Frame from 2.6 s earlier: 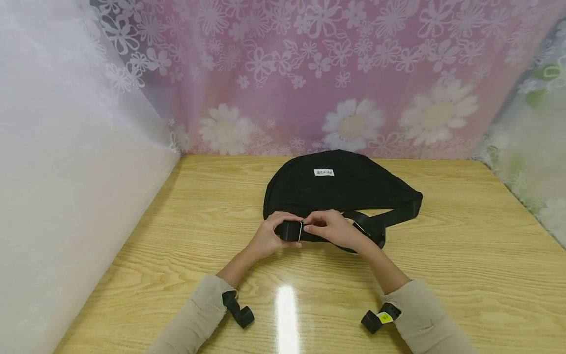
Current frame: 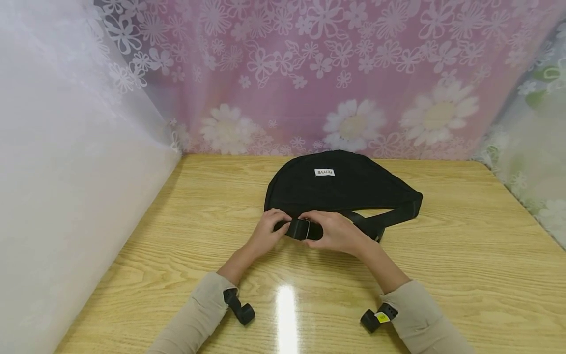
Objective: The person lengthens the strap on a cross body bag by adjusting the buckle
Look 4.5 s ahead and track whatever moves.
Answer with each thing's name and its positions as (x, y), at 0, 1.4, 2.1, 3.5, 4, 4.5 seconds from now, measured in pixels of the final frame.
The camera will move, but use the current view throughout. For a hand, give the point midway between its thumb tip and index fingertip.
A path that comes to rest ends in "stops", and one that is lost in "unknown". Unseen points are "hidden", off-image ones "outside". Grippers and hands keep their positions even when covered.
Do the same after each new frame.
left hand: (297, 223) (304, 212) (292, 213) (314, 224) (317, 224) (323, 217)
right hand: (308, 231) (314, 220) (320, 224) (324, 226) (327, 223) (328, 220)

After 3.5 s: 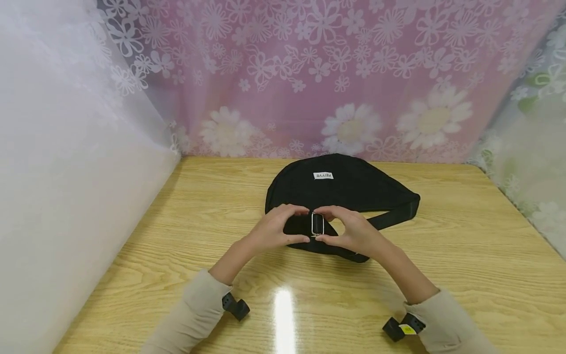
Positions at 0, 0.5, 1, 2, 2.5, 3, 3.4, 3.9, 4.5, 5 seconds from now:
left hand: (312, 225) (316, 225) (322, 217) (324, 225) (318, 221) (323, 229) (316, 220) (322, 229) (321, 227) (320, 224)
right hand: (323, 226) (325, 224) (326, 220) (331, 221) (333, 222) (330, 226) (335, 224) (330, 226) (331, 225) (322, 228)

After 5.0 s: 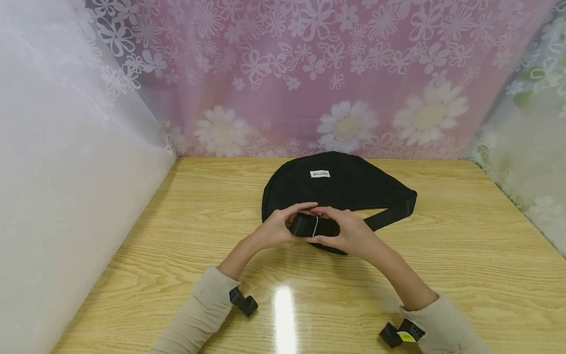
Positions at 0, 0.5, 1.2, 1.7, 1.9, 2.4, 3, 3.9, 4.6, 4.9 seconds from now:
left hand: (316, 222) (318, 226) (316, 224) (308, 222) (304, 224) (298, 223) (306, 223) (301, 224) (285, 221) (276, 217)
right hand: (318, 226) (321, 230) (321, 229) (323, 226) (325, 224) (332, 218) (341, 213) (344, 216) (352, 208) (356, 206)

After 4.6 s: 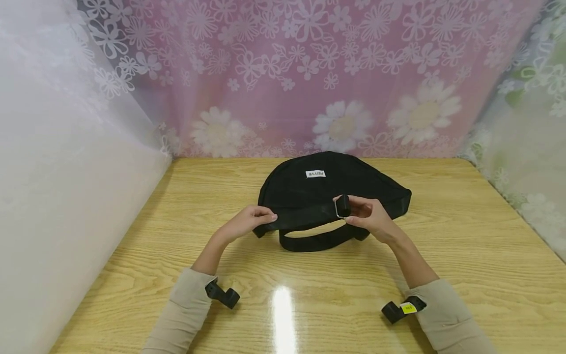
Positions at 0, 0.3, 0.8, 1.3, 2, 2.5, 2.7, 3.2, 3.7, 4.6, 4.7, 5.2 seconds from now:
left hand: (280, 221) (272, 217) (294, 213) (326, 213) (324, 211) (321, 207) (322, 209) (324, 213) (325, 217) (325, 220) (325, 221) (322, 216)
right hand: (347, 208) (350, 206) (340, 209) (334, 208) (331, 213) (339, 206) (338, 207) (332, 210) (332, 213) (333, 214) (332, 215) (337, 212)

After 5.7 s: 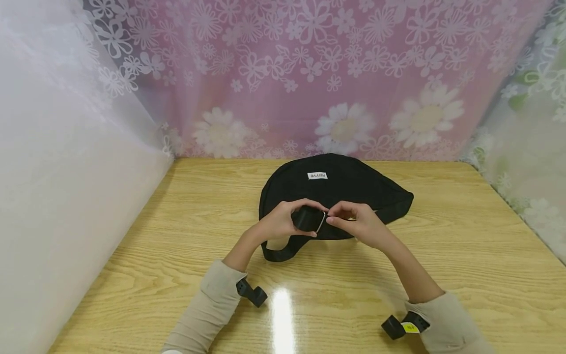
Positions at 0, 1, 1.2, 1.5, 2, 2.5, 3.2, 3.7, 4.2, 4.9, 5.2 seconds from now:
left hand: (324, 222) (324, 215) (324, 215) (324, 218) (324, 217) (315, 218) (306, 210) (317, 212) (318, 212) (306, 209) (298, 208)
right hand: (334, 220) (327, 218) (325, 221) (325, 224) (330, 223) (340, 215) (344, 217) (356, 203) (364, 194) (367, 192) (371, 191)

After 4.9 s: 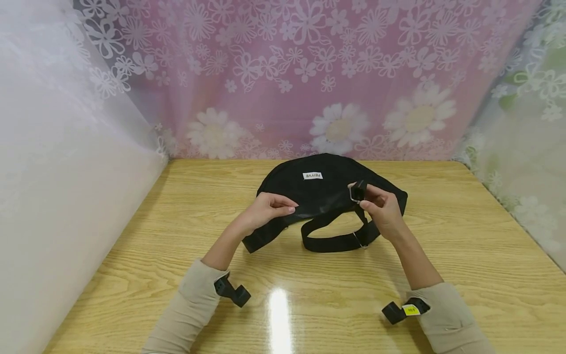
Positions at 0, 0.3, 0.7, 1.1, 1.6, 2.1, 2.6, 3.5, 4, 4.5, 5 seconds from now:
left hand: (301, 209) (294, 209) (284, 209) (282, 214) (329, 214) (326, 210) (325, 209) (325, 211) (328, 215) (325, 217) (323, 218)
right hand: (361, 192) (366, 190) (363, 192) (338, 208) (330, 211) (332, 211) (338, 209) (336, 209) (335, 211) stops

